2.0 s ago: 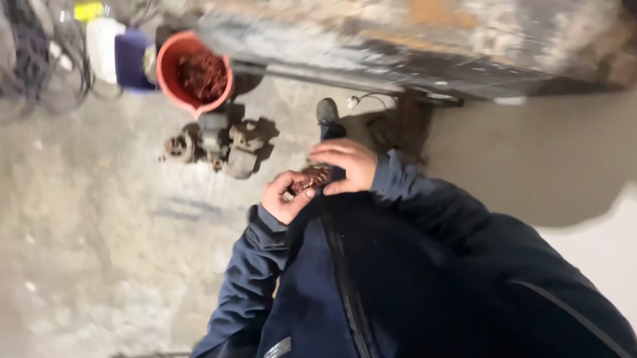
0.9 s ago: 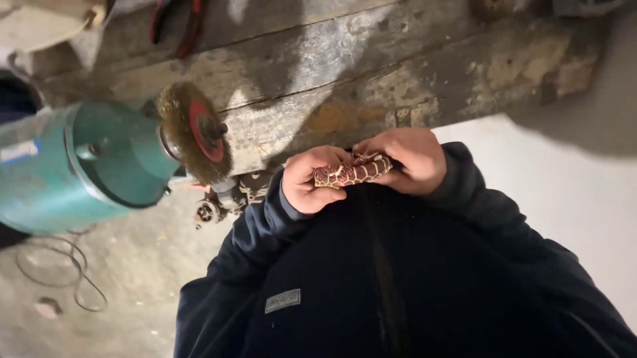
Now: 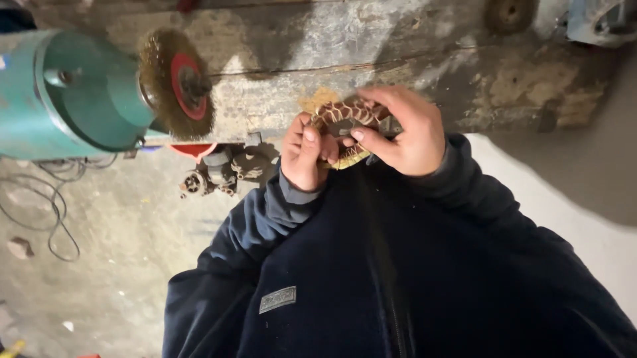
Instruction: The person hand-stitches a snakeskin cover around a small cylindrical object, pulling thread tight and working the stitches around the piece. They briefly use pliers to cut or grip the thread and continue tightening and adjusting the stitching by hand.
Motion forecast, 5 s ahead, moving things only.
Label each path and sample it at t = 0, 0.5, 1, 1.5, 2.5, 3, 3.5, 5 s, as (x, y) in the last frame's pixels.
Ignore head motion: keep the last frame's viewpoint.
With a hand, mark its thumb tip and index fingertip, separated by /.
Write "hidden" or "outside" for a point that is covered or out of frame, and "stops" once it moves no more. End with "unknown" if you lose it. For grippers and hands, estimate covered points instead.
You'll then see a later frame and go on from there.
copper wire coil laced with white string: (346, 131) (367, 139) (364, 136) (365, 115) (350, 105) (358, 106) (370, 139) (362, 155)
left hand: (307, 133)/(320, 125) (344, 158)/(346, 149) (350, 131)/(353, 123) (364, 135)/(368, 115) (330, 164)/(334, 154) (358, 114)/(355, 84) (370, 145)/(367, 119) (368, 149)/(366, 132)
right hand: (358, 125)/(365, 98) (376, 137)/(373, 115) (393, 155)/(354, 133) (377, 134)/(361, 104) (361, 122)/(359, 87) (371, 116)/(373, 101) (392, 152)/(390, 133) (386, 143)/(387, 133)

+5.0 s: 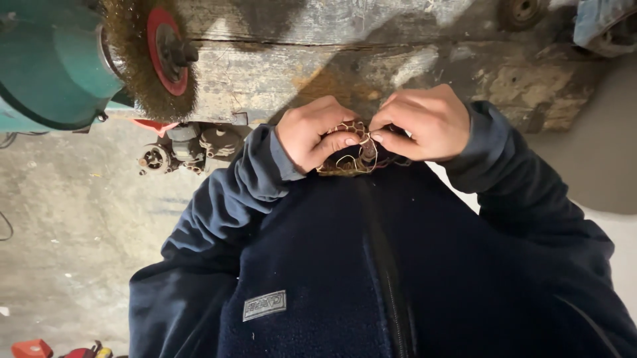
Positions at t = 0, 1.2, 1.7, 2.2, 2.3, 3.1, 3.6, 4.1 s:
copper wire coil laced with white string: (350, 146) (357, 142) (357, 150) (356, 160) (348, 159) (346, 132) (346, 107) (340, 102)
left hand: (357, 141)/(357, 122) (356, 140)/(356, 121) (357, 157)/(364, 135) (355, 180)/(359, 149) (348, 178)/(354, 149) (347, 134)/(344, 111) (347, 101)/(330, 52) (337, 102)/(328, 66)
right hand: (377, 136)/(380, 125) (387, 128)/(376, 107) (387, 154)/(402, 152) (434, 124)/(428, 145) (458, 120)/(425, 151) (332, 138)/(325, 131) (423, 130)/(427, 121) (351, 116)/(356, 104)

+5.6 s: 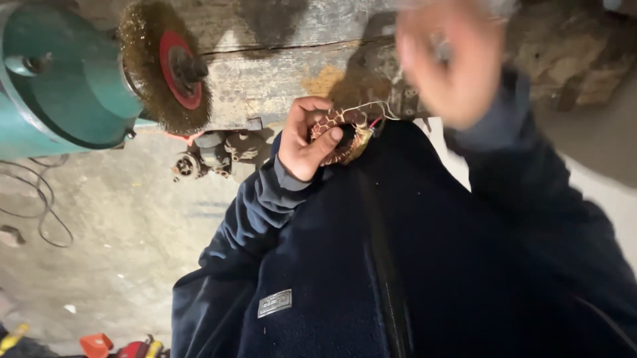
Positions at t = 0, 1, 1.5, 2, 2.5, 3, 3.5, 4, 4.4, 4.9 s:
copper wire coil laced with white string: (340, 135) (351, 121) (348, 120) (358, 122) (359, 125) (351, 117) (347, 112) (357, 119) (343, 122) (271, 59)
left hand: (339, 133)/(330, 106) (361, 150)/(354, 98) (361, 151)/(346, 89) (367, 160)/(354, 100) (366, 163)/(353, 98) (360, 147)/(343, 82) (356, 140)/(335, 78) (359, 136)/(340, 81) (333, 115)/(315, 75) (253, 67)/(234, 41)

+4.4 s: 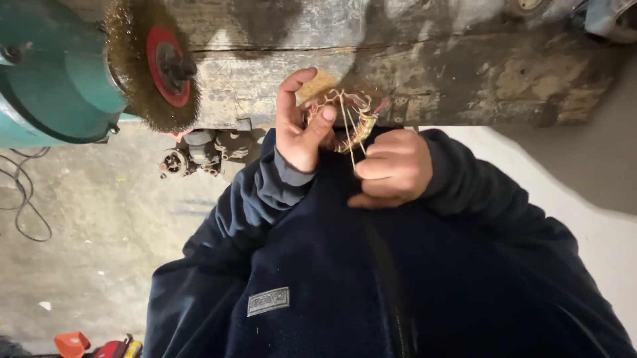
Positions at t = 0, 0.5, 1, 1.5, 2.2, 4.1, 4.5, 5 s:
copper wire coil laced with white string: (340, 119) (270, 57) (301, 74) (333, 133) (327, 161) (334, 131) (327, 124) (333, 115)
left hand: (331, 111)/(313, 73) (251, 64)/(233, 39) (297, 81)/(248, 35) (324, 143)/(317, 111) (319, 159)/(324, 138) (328, 129)/(325, 120) (329, 122)/(324, 115) (342, 132)/(328, 104)
right hand: (358, 198)/(386, 179) (366, 225)/(378, 204) (369, 165)/(371, 166) (343, 135)/(330, 110) (364, 131)/(369, 124) outside (340, 137)/(344, 125) (357, 98)/(348, 70)

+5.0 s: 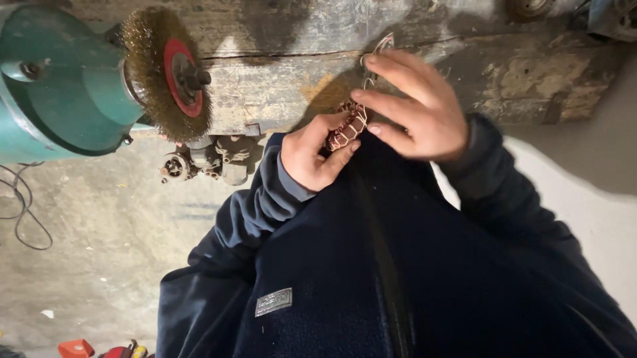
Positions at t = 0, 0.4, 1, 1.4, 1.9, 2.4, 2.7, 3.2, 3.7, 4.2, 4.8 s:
copper wire coil laced with white string: (346, 127) (342, 121) (355, 156) (336, 167) (334, 166) (335, 168) (334, 161) (346, 159) (348, 168) stops
left hand: (355, 144)/(343, 116) (350, 138)/(338, 111) (354, 172)/(357, 133) (342, 174)/(353, 113) (339, 170)/(349, 114) (341, 161)/(353, 111) (336, 148)/(344, 104) (344, 161)/(345, 119) (347, 175)/(351, 132) (349, 165)/(348, 126) (347, 152)/(346, 119)
right hand: (373, 113)/(367, 85) (378, 148)/(387, 139) (381, 165)/(376, 149) (363, 186)/(366, 167) (368, 171)/(377, 152) (358, 170)/(369, 155) (363, 167)/(376, 153) (385, 137)/(394, 134) (395, 192)/(393, 168) (361, 173)/(377, 158) (358, 161)/(371, 145)

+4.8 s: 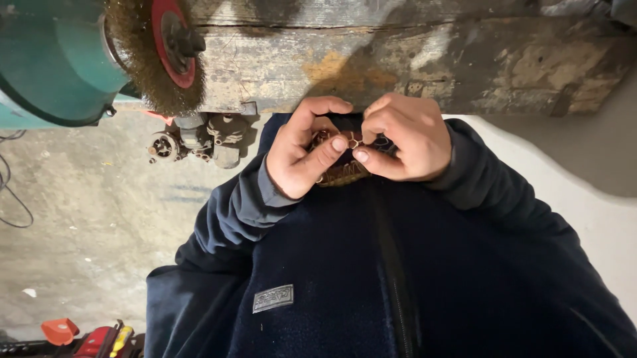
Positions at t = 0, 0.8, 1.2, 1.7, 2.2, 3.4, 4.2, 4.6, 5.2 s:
copper wire coil laced with white string: (340, 157) (342, 158) (344, 159) (346, 157) (342, 152) (331, 147) stops
left hand: (344, 143)/(346, 107) (342, 146)/(341, 113) (334, 145)/(338, 113) (341, 151)/(347, 125) (354, 167)/(352, 139) (340, 150)/(338, 128) (344, 151)/(340, 131) (342, 155)/(340, 137) (341, 147)/(337, 131)
right hand: (356, 153)/(371, 136) (353, 156)/(370, 141) (374, 161)/(386, 149) (374, 166)/(381, 161) (462, 208)/(456, 203) unknown

